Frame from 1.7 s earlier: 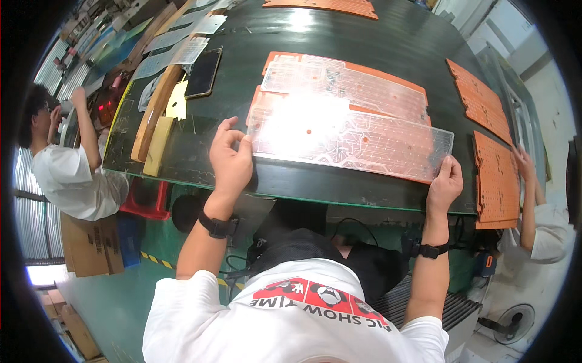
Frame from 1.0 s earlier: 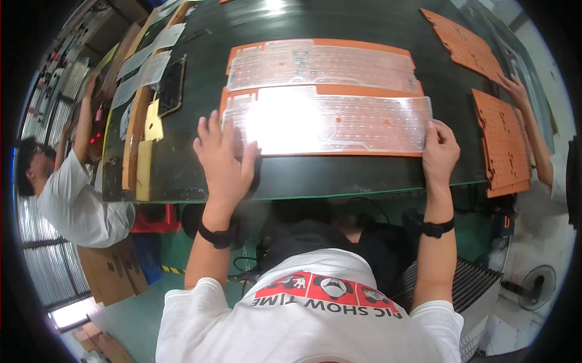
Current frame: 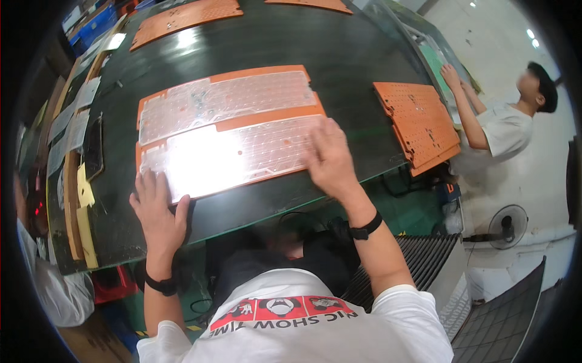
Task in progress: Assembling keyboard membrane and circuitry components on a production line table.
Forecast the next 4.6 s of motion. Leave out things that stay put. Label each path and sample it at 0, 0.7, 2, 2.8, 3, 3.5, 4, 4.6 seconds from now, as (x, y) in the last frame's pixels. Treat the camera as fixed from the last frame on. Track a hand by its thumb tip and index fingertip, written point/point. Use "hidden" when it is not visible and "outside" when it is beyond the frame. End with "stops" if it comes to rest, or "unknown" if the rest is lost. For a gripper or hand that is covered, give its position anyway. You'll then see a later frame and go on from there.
clear keyboard membrane sheet: (235, 156) (241, 169) (251, 180) (248, 171) (248, 169) (246, 175) (257, 180) (257, 180)
clear keyboard membrane sheet: (223, 100) (223, 100) (223, 100) (223, 100) (223, 100) (223, 100) (230, 117) (235, 116)
left hand: (181, 199)/(158, 174) (202, 227)/(169, 193) (235, 200)/(205, 155) (201, 203)/(171, 165) (199, 205)/(168, 166) (186, 253)/(172, 210) (182, 158)/(161, 125) (281, 130)/(271, 92)
right hand: (314, 149)/(323, 125) (272, 182)/(288, 149) (279, 169)/(302, 133) (292, 164)/(321, 127) (292, 164)/(320, 127) (301, 154)/(320, 126) (251, 117)/(265, 86) (281, 111)/(300, 84)

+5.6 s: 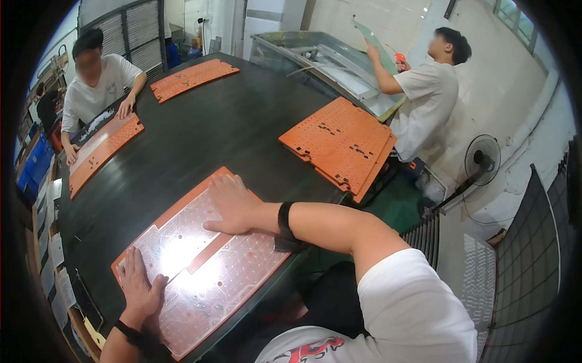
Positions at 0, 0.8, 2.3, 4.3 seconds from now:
clear keyboard membrane sheet: (221, 285) (226, 283) (216, 285) (429, 293)
clear keyboard membrane sheet: (182, 236) (187, 233) (184, 217) (184, 217)
right hand: (208, 223)/(214, 181) (216, 181)/(226, 157) (255, 161)/(260, 156) (443, 342)/(435, 345)

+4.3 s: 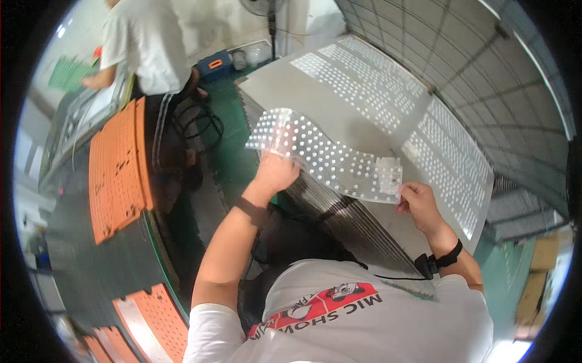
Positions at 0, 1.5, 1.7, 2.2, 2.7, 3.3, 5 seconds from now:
clear keyboard membrane sheet: (326, 162) hidden hidden hidden hidden (309, 107) (309, 107)
clear keyboard membrane sheet: (141, 331) (141, 331) (141, 331) (107, 307) (44, 186) (354, 186) (426, 217)
wire drying rack shelf with gray liner: (455, 64) (455, 64) (455, 64) (455, 64) (455, 64) (455, 64) (482, 84)
left hand: (297, 159)/(289, 127) (276, 320)/(272, 320) (273, 324)/(269, 323) (263, 323)/(256, 317) (166, 229)/(148, 212) (329, 212)/(314, 182) (368, 267)/(364, 258)
right hand: (401, 186)/(395, 195) outside outside (81, 331)/(79, 325) unknown

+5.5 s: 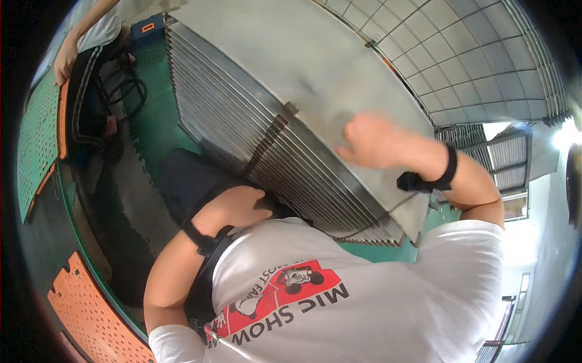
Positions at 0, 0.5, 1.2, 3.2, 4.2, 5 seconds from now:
orange perforated jig board: (91, 319) (91, 319) (123, 346) (66, 293) (72, 292) (76, 302)
wire drying rack shelf with gray liner: (318, 73) (236, 5) stops
red plastic stool: hidden hidden (191, 285) (205, 257) (163, 198) (133, 189)
left hand: (267, 213)/(259, 193) (215, 248)/(193, 229) outside (156, 355)/outside (182, 360)/outside (159, 361)/outside
right hand: (352, 151)/(357, 145) (44, 129)/(50, 111) (117, 234)/(101, 213) (219, 257)/(216, 251) (168, 217)/(170, 207) (86, 232)/(83, 211)

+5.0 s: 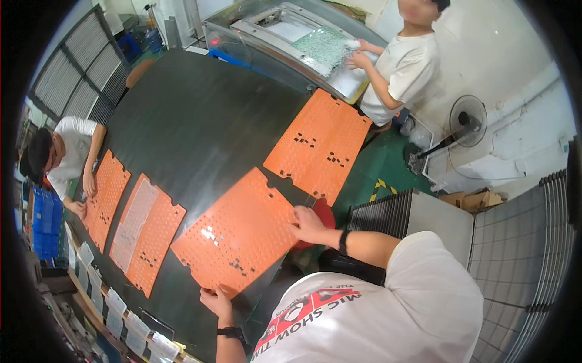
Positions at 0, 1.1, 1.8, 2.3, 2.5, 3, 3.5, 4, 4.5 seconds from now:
orange perforated jig board: (238, 233) (301, 148) stops
round blue stool: hidden hidden hidden (251, 308) (279, 310) (291, 320) hidden hidden hidden
left hand: (216, 287)/(209, 288) (270, 262)/(269, 265) (240, 306)/(241, 298) (254, 325)/(258, 312) (298, 335)/(299, 319) (313, 343)/(320, 339) (219, 332)/(214, 333) (224, 319)/(221, 321) (230, 317)/(226, 318)
right hand: (289, 227)/(297, 217) (326, 189)/(329, 188) (299, 213)/(299, 201) (298, 218)/(295, 205) (298, 221)/(294, 210) (292, 231)/(285, 224) (280, 229)/(279, 224) (289, 227)/(288, 217) (293, 221)/(293, 213)

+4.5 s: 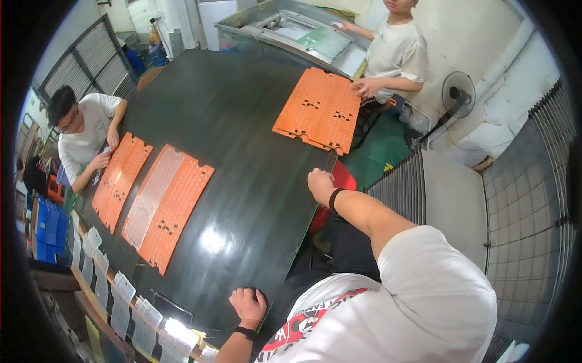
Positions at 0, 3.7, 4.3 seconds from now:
orange perforated jig board: (166, 207) (166, 207) (200, 223)
clear keyboard membrane sheet: (151, 195) (151, 195) (181, 215)
left hand: (257, 292)/(253, 294) outside (180, 277)/(169, 283)
right hand: (316, 185)/(315, 178) (323, 164)/(303, 106) (222, 187)/(229, 156)

